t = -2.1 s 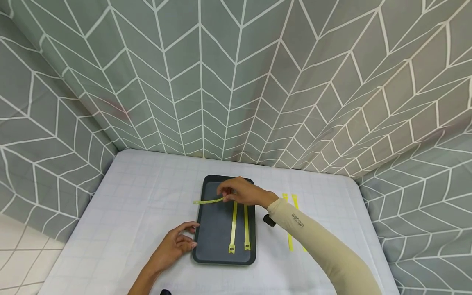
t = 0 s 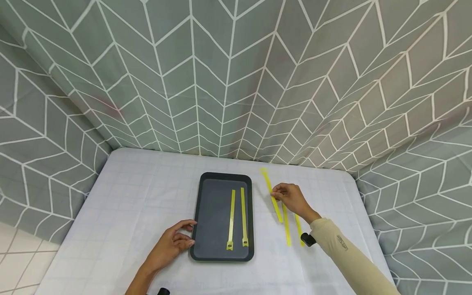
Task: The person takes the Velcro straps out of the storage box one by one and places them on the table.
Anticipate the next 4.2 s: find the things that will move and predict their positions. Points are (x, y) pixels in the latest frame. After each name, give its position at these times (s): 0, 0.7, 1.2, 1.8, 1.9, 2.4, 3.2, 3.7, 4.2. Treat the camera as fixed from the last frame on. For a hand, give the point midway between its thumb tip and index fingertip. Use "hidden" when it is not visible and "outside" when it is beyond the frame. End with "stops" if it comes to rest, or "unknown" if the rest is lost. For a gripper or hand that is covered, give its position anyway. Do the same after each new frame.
yellow Velcro strap: (273, 196) (274, 209) (276, 215) stops
right hand: (270, 196) (274, 210) (276, 215) (276, 217) (276, 217) (276, 217) (278, 203) (267, 198) (253, 199)

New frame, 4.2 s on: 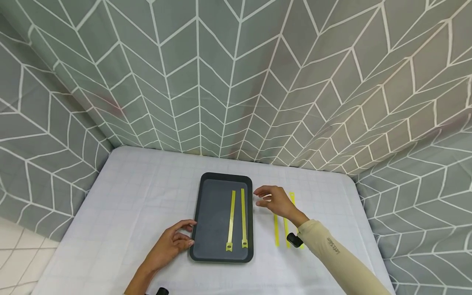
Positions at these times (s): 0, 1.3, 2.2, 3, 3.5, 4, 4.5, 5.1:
yellow Velcro strap: (232, 220) (232, 220) (231, 220) (226, 221) (224, 217) (229, 209) (241, 199) (257, 200)
right hand: (253, 200) (227, 227) (228, 228) (225, 224) (222, 220) (227, 212) (237, 203) (253, 199)

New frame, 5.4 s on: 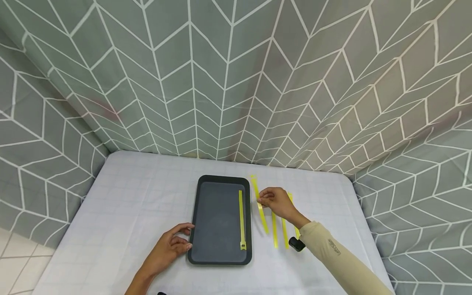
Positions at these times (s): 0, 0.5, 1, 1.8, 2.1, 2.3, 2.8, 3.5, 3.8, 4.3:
yellow Velcro strap: (259, 203) (264, 211) (263, 216) stops
right hand: (257, 201) (264, 209) (264, 214) (264, 216) (264, 216) (264, 216) (263, 206) (249, 198) (241, 202) (234, 215)

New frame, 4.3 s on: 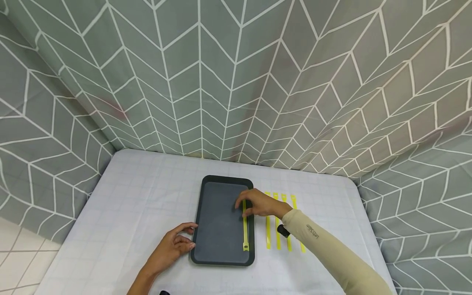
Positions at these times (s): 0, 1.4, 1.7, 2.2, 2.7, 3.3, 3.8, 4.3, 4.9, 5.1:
yellow Velcro strap: (245, 220) (244, 221) (244, 221) (240, 221) (233, 215) (235, 200) (251, 195) (259, 198) (262, 213) (261, 217)
right hand: (237, 215) (241, 225) (241, 225) (239, 225) (230, 219) (232, 203) (248, 190) (258, 195) (262, 212) (262, 215)

